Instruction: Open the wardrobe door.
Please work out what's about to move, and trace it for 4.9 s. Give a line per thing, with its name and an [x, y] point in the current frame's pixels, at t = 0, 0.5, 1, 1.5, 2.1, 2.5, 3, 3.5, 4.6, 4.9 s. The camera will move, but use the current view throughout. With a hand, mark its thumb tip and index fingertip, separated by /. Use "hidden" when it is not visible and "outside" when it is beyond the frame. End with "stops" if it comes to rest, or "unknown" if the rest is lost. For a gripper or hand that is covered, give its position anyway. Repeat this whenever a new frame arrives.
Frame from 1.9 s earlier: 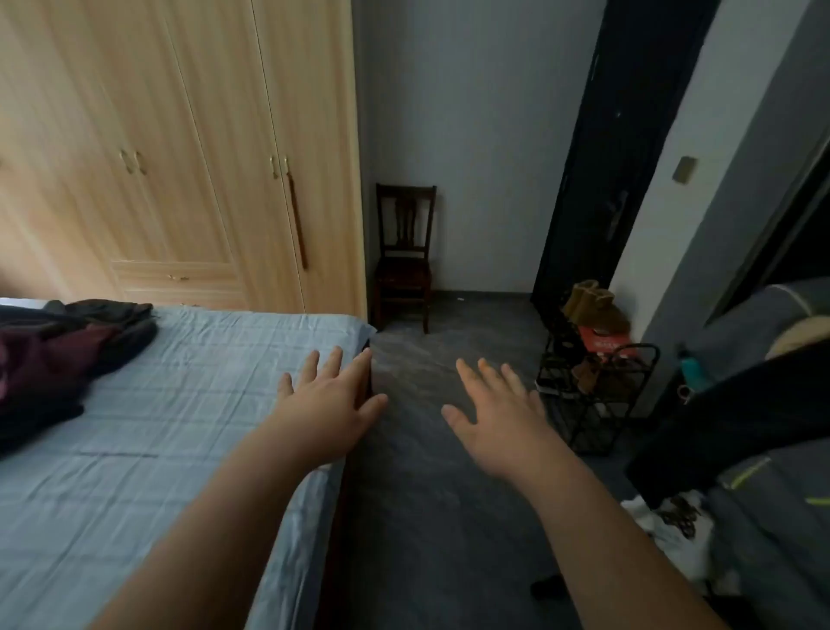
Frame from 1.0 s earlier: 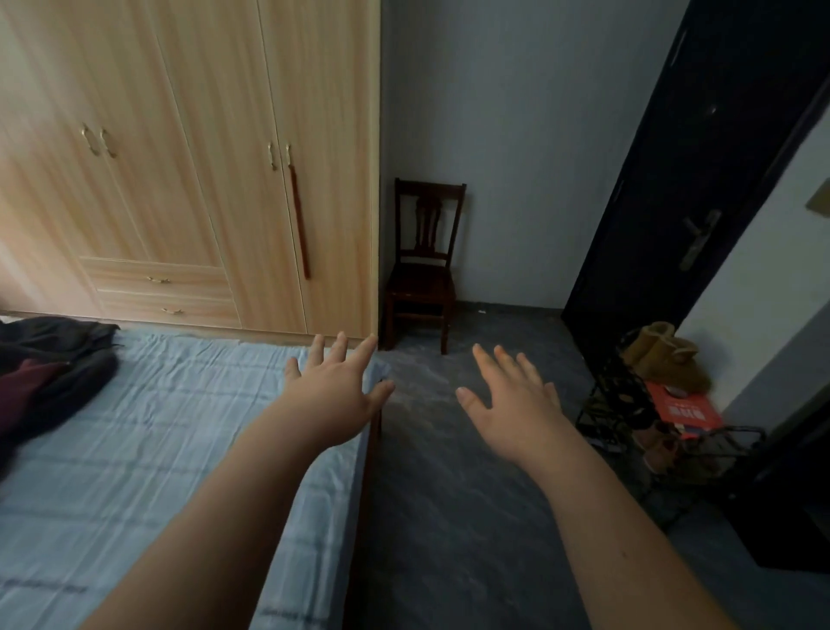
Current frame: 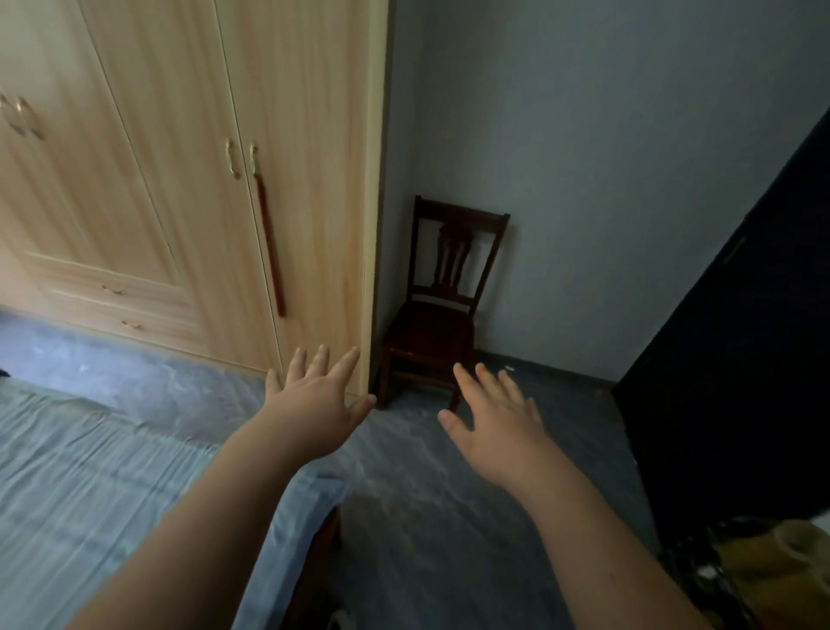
left hand: [376, 390]/[358, 340] [333, 226]/[313, 203] [273, 195]/[245, 181] [170, 208]/[131, 198] outside outside outside outside outside outside
right hand: [440, 405]/[457, 356] [362, 231]/[369, 209] [304, 188]/[297, 174] [196, 196]/[181, 185] [19, 138]/[7, 126] outside outside outside outside outside

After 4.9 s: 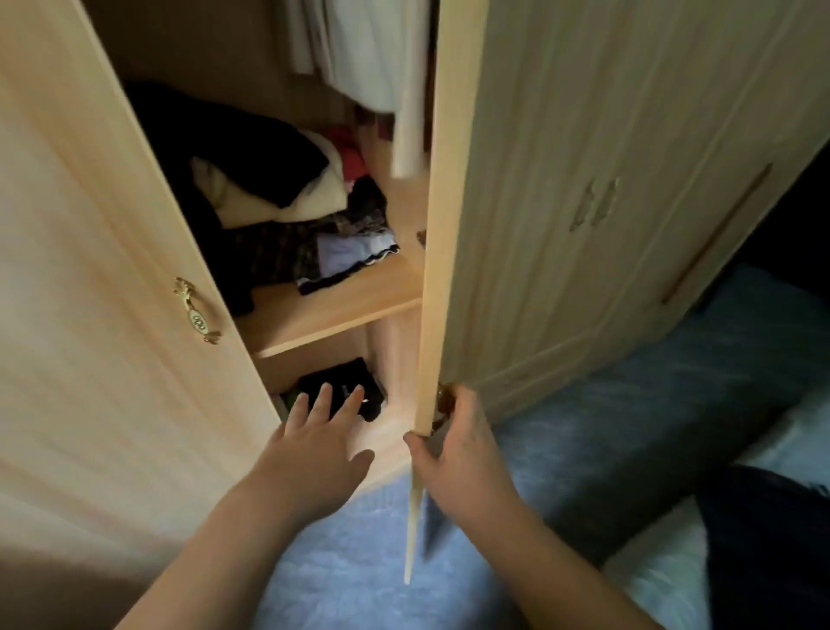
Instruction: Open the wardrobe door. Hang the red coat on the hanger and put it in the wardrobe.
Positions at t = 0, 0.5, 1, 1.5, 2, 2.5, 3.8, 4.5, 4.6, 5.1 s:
light wooden wardrobe door: [447, 221] [540, 217] [491, 310] [491, 310] [491, 310] [491, 310] [491, 310] [491, 310] [491, 310] hidden
light wooden wardrobe door: [91, 325] [91, 325] [91, 325] outside outside outside outside hidden hidden hidden
left hand: [374, 440]/[358, 378] [514, 461]/[492, 395] [293, 433]/[262, 382] [222, 326]/[197, 305] [209, 396]/[177, 355] outside outside outside outside outside
right hand: [403, 435]/[437, 386] [613, 411]/[626, 372] [374, 420]/[374, 359] [274, 375]/[275, 327] [253, 456]/[243, 389] outside/[4, 619] outside outside outside outside

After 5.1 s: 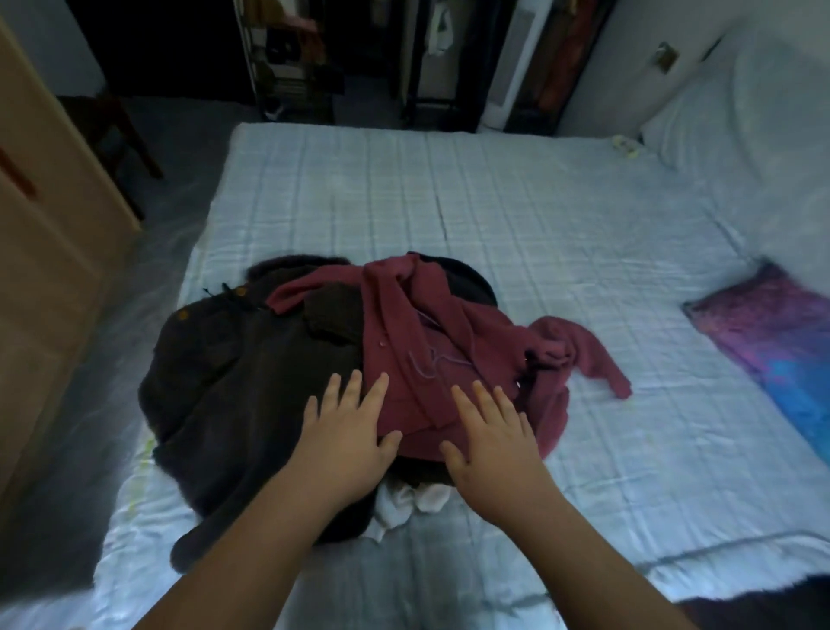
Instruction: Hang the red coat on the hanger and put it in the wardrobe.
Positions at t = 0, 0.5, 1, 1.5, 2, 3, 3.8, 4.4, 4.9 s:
dark red coat: [441, 357] [441, 357] [441, 357] [441, 357] [455, 380] [458, 378] [476, 387] [470, 377] [472, 377]
purple wire hanger: [438, 348] [438, 348] [429, 337] [476, 336] [466, 361] [521, 310] [473, 364] [460, 363] [423, 381]
left hand: [399, 424]/[382, 364] [419, 378]/[408, 335] [409, 347]/[395, 313] [428, 326]/[416, 290] [456, 334]/[448, 301] [540, 331]/[553, 312] [529, 353]/[505, 356] [496, 331]/[483, 344] [462, 346]/[448, 361]
right hand: [444, 438]/[458, 380] [477, 399]/[483, 369] [444, 357]/[434, 345] [492, 338]/[488, 332] [493, 370]/[497, 357] [544, 351]/[533, 360] [543, 416]/[527, 386] [542, 405]/[545, 403] [550, 420]/[547, 397]

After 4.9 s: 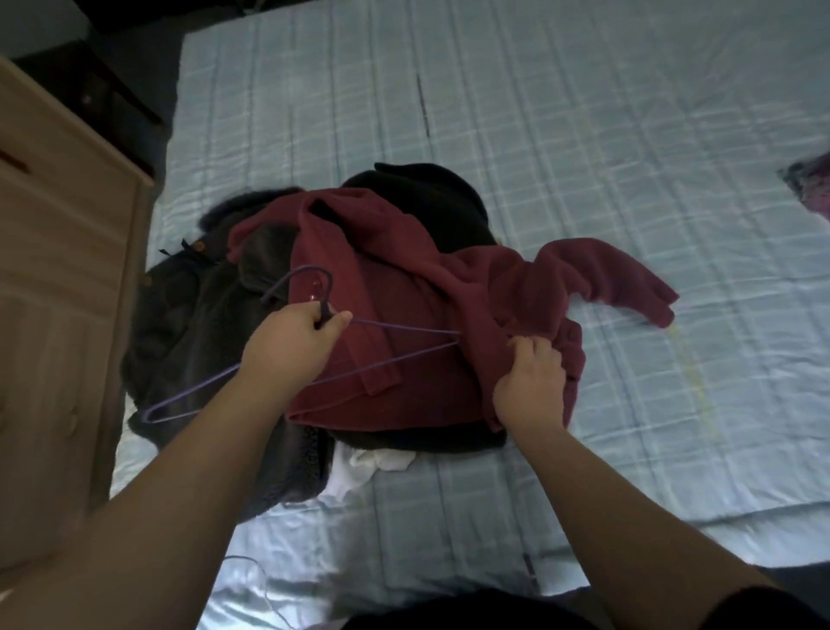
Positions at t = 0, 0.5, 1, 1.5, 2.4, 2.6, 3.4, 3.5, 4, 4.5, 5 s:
dark red coat: [428, 325] [423, 324] [401, 342] [422, 497] outside outside [677, 480] [693, 474] [717, 427] [695, 419] [730, 386]
purple wire hanger: [311, 357] [321, 380] [287, 380] [354, 340] [774, 102] [745, 118] [732, 231] [764, 280] outside [800, 411] [819, 352]
left hand: [348, 310]/[338, 329] [346, 347]/[339, 364] [324, 334]/[317, 352] [406, 247]/[402, 270] unknown
right hand: [511, 381]/[511, 351] [500, 398]/[509, 374] [545, 349]/[539, 324] [793, 269]/[754, 220] unknown

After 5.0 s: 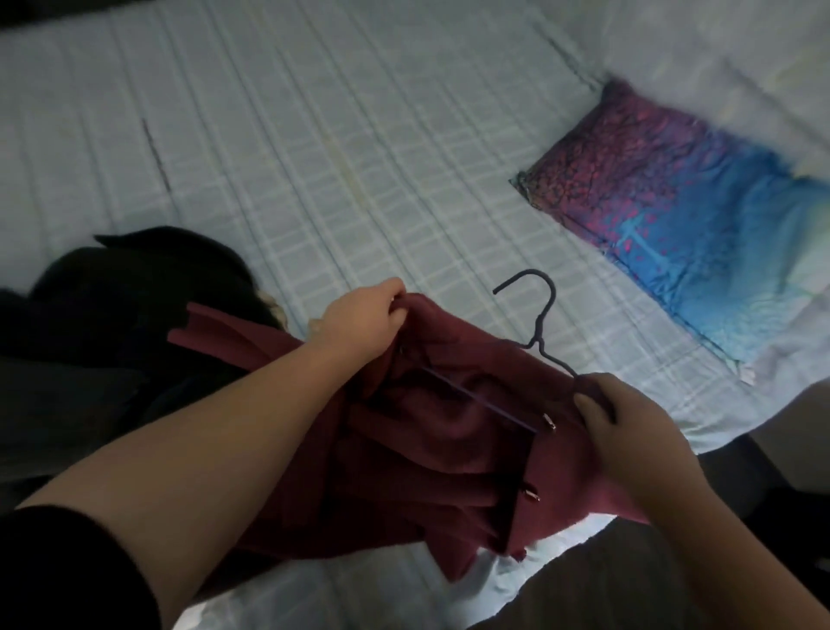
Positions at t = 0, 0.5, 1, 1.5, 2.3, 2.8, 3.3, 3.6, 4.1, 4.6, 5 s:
dark red coat: [441, 442] [305, 489] hidden hidden hidden hidden hidden hidden hidden hidden hidden
right hand: [579, 396]/[569, 387] [276, 367]/[293, 332] unknown

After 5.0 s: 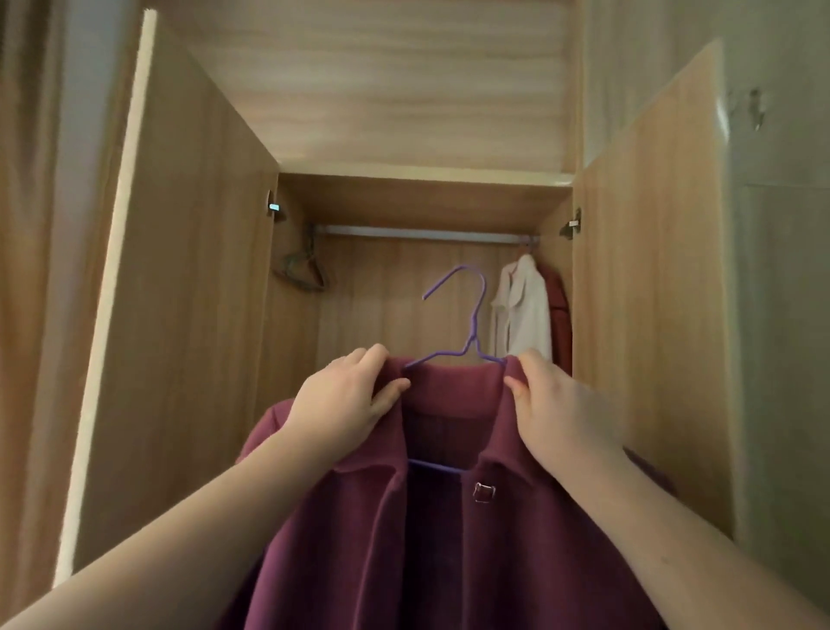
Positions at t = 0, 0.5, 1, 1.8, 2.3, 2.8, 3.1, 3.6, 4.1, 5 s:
dark red coat: [434, 520] [452, 407] [460, 345] [516, 304] [514, 326] [536, 375] stops
purple wire hanger: [464, 383] [467, 334] [457, 292] [496, 257] [494, 272] [486, 277] [486, 277] hidden hidden hidden
left hand: [406, 381]/[379, 378] [431, 334]/[422, 331] [432, 295]/[428, 283] [475, 308]/[474, 289] [463, 311]/[462, 290] [446, 351]/[445, 331] [439, 415]/[440, 396] [418, 514]/[415, 485] outside/[388, 615] unknown
right hand: [509, 377]/[519, 372] [490, 335]/[492, 330] [477, 295]/[482, 289] [514, 256]/[513, 249] [509, 269]/[511, 265] [481, 365]/[481, 346] [481, 431]/[483, 411] [469, 525]/[473, 497] outside unknown

